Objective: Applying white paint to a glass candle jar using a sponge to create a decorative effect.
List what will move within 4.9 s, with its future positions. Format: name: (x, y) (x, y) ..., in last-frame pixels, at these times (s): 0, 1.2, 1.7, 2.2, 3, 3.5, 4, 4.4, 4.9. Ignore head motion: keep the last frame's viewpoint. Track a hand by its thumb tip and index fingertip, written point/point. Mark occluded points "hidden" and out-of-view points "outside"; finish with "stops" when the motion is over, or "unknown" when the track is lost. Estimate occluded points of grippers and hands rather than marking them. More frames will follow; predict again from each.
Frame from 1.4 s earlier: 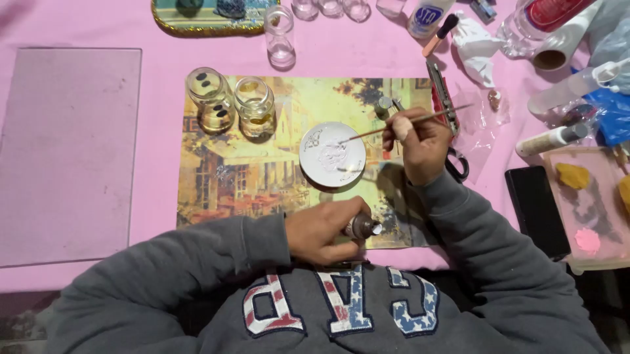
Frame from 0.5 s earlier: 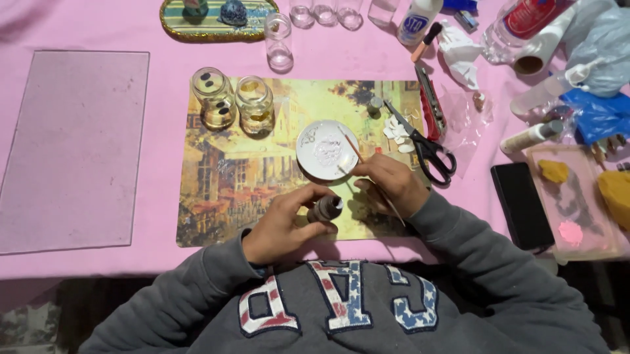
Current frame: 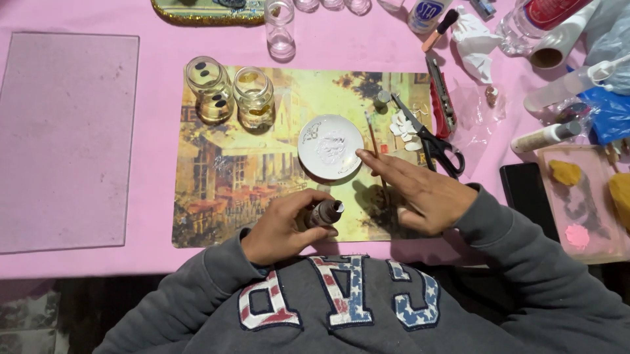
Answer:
thin wooden paintbrush: (377, 157) (376, 144) stops
small dark paint bottle with label: (323, 213) (328, 216) (328, 216) (329, 197) (337, 188) (332, 208) (336, 230) (334, 224) (332, 229)
grey bottle cap: (382, 98) (382, 98) (382, 98) (382, 98) (375, 152) (360, 201) (357, 225) (355, 216) (351, 226)
left hand: (332, 233)/(334, 198) (335, 233)/(336, 199) (335, 234)/(337, 201) (339, 217)/(337, 182) (343, 200)/(353, 169) (351, 229)/(353, 198) (352, 250)/(340, 233) (348, 247)/(339, 229) (347, 250)/(339, 232)
right hand: (401, 208)/(358, 153) (374, 148)/(370, 142) (371, 153)/(371, 141) (387, 163)/(383, 149) (374, 153)/(360, 134) (371, 202)/(353, 189) (356, 228)/(371, 219) (352, 212)/(360, 210) (353, 235)/(346, 215)

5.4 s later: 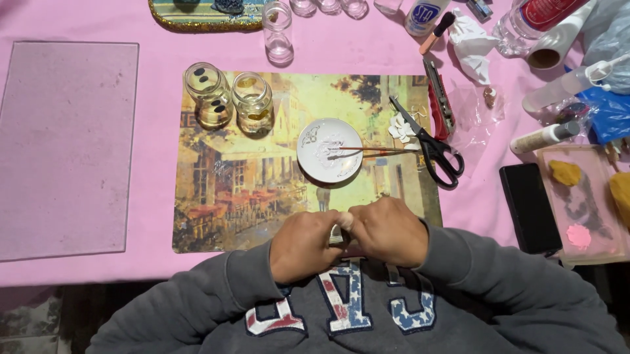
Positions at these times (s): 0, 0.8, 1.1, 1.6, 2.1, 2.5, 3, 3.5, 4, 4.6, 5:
thin wooden paintbrush: (374, 148) (374, 148) (374, 148) (374, 148) (374, 148) (377, 162) (373, 178) (374, 153) (352, 175) (318, 166) (319, 165)
small dark paint bottle with label: (336, 235) (322, 225) (322, 225) (323, 226) (323, 227) (323, 227) (318, 231) (320, 244) (321, 230) (296, 222) (297, 221)
grey bottle cap: (345, 225) (341, 220) (341, 221) (343, 222) (343, 224) (343, 222) (339, 227) (340, 244) (336, 225) (307, 219) (309, 218)
black scissors: (429, 145) (418, 133) (427, 132) (452, 102) (462, 118) stops
red utility knife: (438, 96) (438, 96) (434, 90) (454, 88) stops
left hand: (346, 253)/(345, 230) (328, 238)/(321, 222) (329, 239)/(322, 221) (330, 237)/(323, 222) (331, 239)/(324, 224) (331, 239)/(324, 224) (328, 239)/(321, 226) (333, 255)/(327, 239) (351, 244)/(355, 213) (327, 225)/(327, 208) (328, 224)/(329, 207)
right hand: (341, 215)/(361, 229) (422, 151)/(424, 136) (425, 141)/(434, 130) (455, 115)/(464, 101) (389, 130)/(372, 109) (385, 143)/(378, 128) (374, 173)/(374, 169) (375, 154)/(376, 152) (347, 179)/(348, 173) (383, 141)/(370, 114) (414, 132)/(415, 106)

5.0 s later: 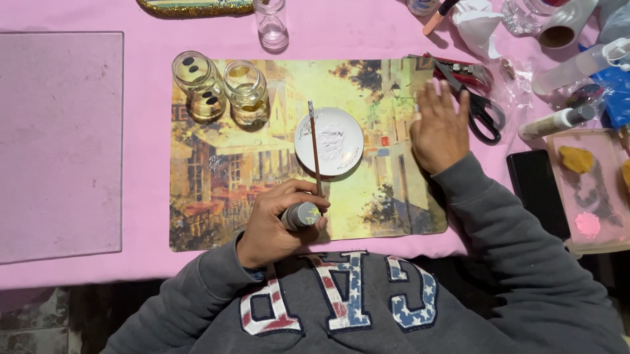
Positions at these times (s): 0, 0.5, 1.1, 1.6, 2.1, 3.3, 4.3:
thin wooden paintbrush: (316, 159) (316, 159) (316, 159) (314, 160) (333, 167) (359, 129) (363, 100)
small dark paint bottle with label: (294, 217) (293, 218) (293, 218) (291, 219) (307, 224) (308, 228) (284, 168)
grey bottle cap: (307, 213) (305, 214) (305, 214) (302, 215) (320, 219) (324, 225) (293, 161)
left hand: (327, 220)/(328, 202) (326, 219)/(327, 202) (326, 221)/(327, 202) (324, 221)/(326, 203) (336, 230)/(340, 211) (337, 236)/(338, 219) (319, 172)/(305, 153)
right hand: (418, 119)/(419, 92) (402, 123)/(435, 94) (373, 165)/(376, 111) (392, 142)/(420, 105) (347, 185)/(338, 170) (370, 128)/(368, 114) (370, 155)/(361, 139)

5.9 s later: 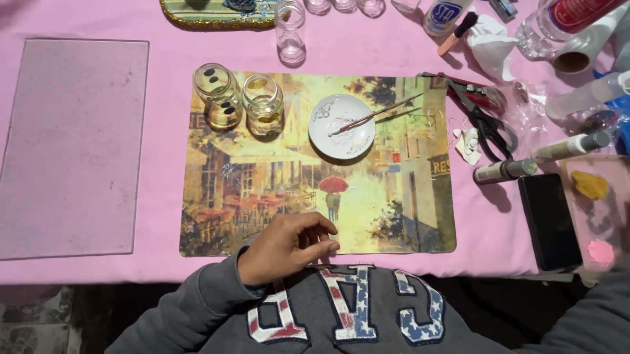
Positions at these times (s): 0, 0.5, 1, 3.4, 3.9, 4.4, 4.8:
large yellow sponge: hidden hidden (412, 246) (626, 202) stops
small yellow sponge piece: hidden hidden hidden (343, 196) (402, 197) (371, 176) (355, 189)
left hand: (335, 247)/(338, 235) (331, 242)/(336, 233) (381, 232)/(394, 218) (334, 202)/(353, 192) (365, 249)/(362, 254) (361, 279)/(356, 274) (361, 277)/(355, 272)

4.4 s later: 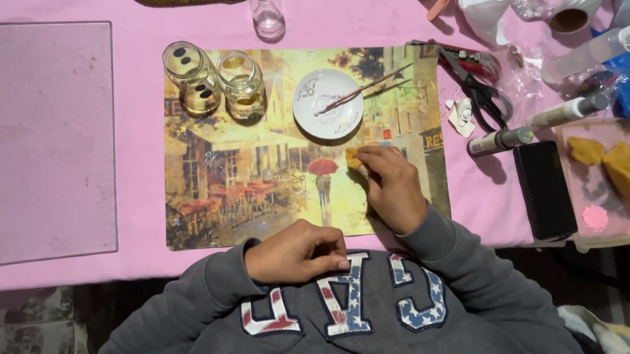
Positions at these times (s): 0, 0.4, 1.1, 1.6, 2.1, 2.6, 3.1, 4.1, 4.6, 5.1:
thin wooden paintbrush: (363, 88) (363, 88) (363, 88) (363, 88) (363, 88) (363, 88) (350, 90) (361, 124) (339, 122) (341, 147)
small yellow sponge piece: (353, 157) (338, 172) (401, 130) (352, 163) (348, 108) (375, 73) (360, 61) (371, 112) (355, 121) (354, 121)
left hand: (346, 265)/(342, 260) (347, 263)/(341, 258) (347, 265)/(339, 261) (344, 269)/(337, 263) (344, 273)/(331, 265) (365, 218)/(350, 213) (362, 229)/(349, 226) (360, 150)/(362, 136) (352, 134)/(349, 141) (336, 158)/(343, 168)
right hand: (360, 165)/(351, 156) (348, 175)/(339, 179) (411, 130)/(405, 115) (358, 171)/(351, 166) (360, 109)/(353, 99) (389, 75)/(388, 70) (369, 67)/(368, 46) (378, 113)/(376, 113) (365, 130)/(357, 127) (369, 122)/(354, 115)

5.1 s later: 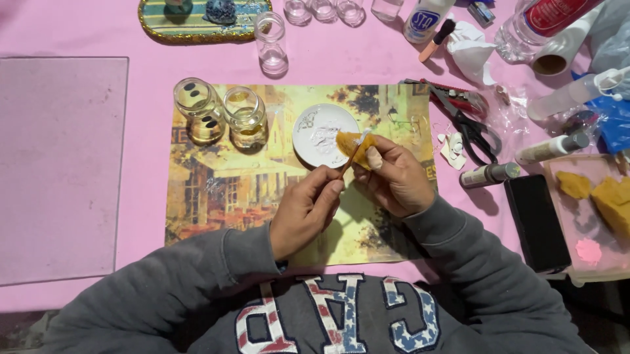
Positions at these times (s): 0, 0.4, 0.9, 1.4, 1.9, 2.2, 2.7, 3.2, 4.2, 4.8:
thin wooden paintbrush: (344, 172) (342, 176) (349, 184) (346, 178) (342, 182) (347, 182) (348, 184) (353, 182) stops
small yellow sponge piece: (355, 148) (362, 150) (374, 151) (372, 143) (370, 155) (381, 148) (370, 158) (391, 148) (375, 154) (390, 143)
left hand: (338, 181)/(344, 190) (335, 183)/(346, 196) (341, 188)/(353, 205) (340, 184)/(347, 191) (344, 188)/(341, 192) (346, 190)/(342, 195) (340, 183)/(352, 198) (345, 186)/(352, 197) (348, 192)/(353, 198) (346, 189)/(351, 202)
right hand: (369, 148)/(355, 141) (373, 150)/(358, 146) (380, 156)/(369, 146) (378, 152)/(379, 147) (378, 167)/(370, 151) (386, 160)/(376, 143) (370, 164)/(366, 155) (391, 150)/(381, 141) (365, 159)/(361, 156) (382, 149)/(377, 148)

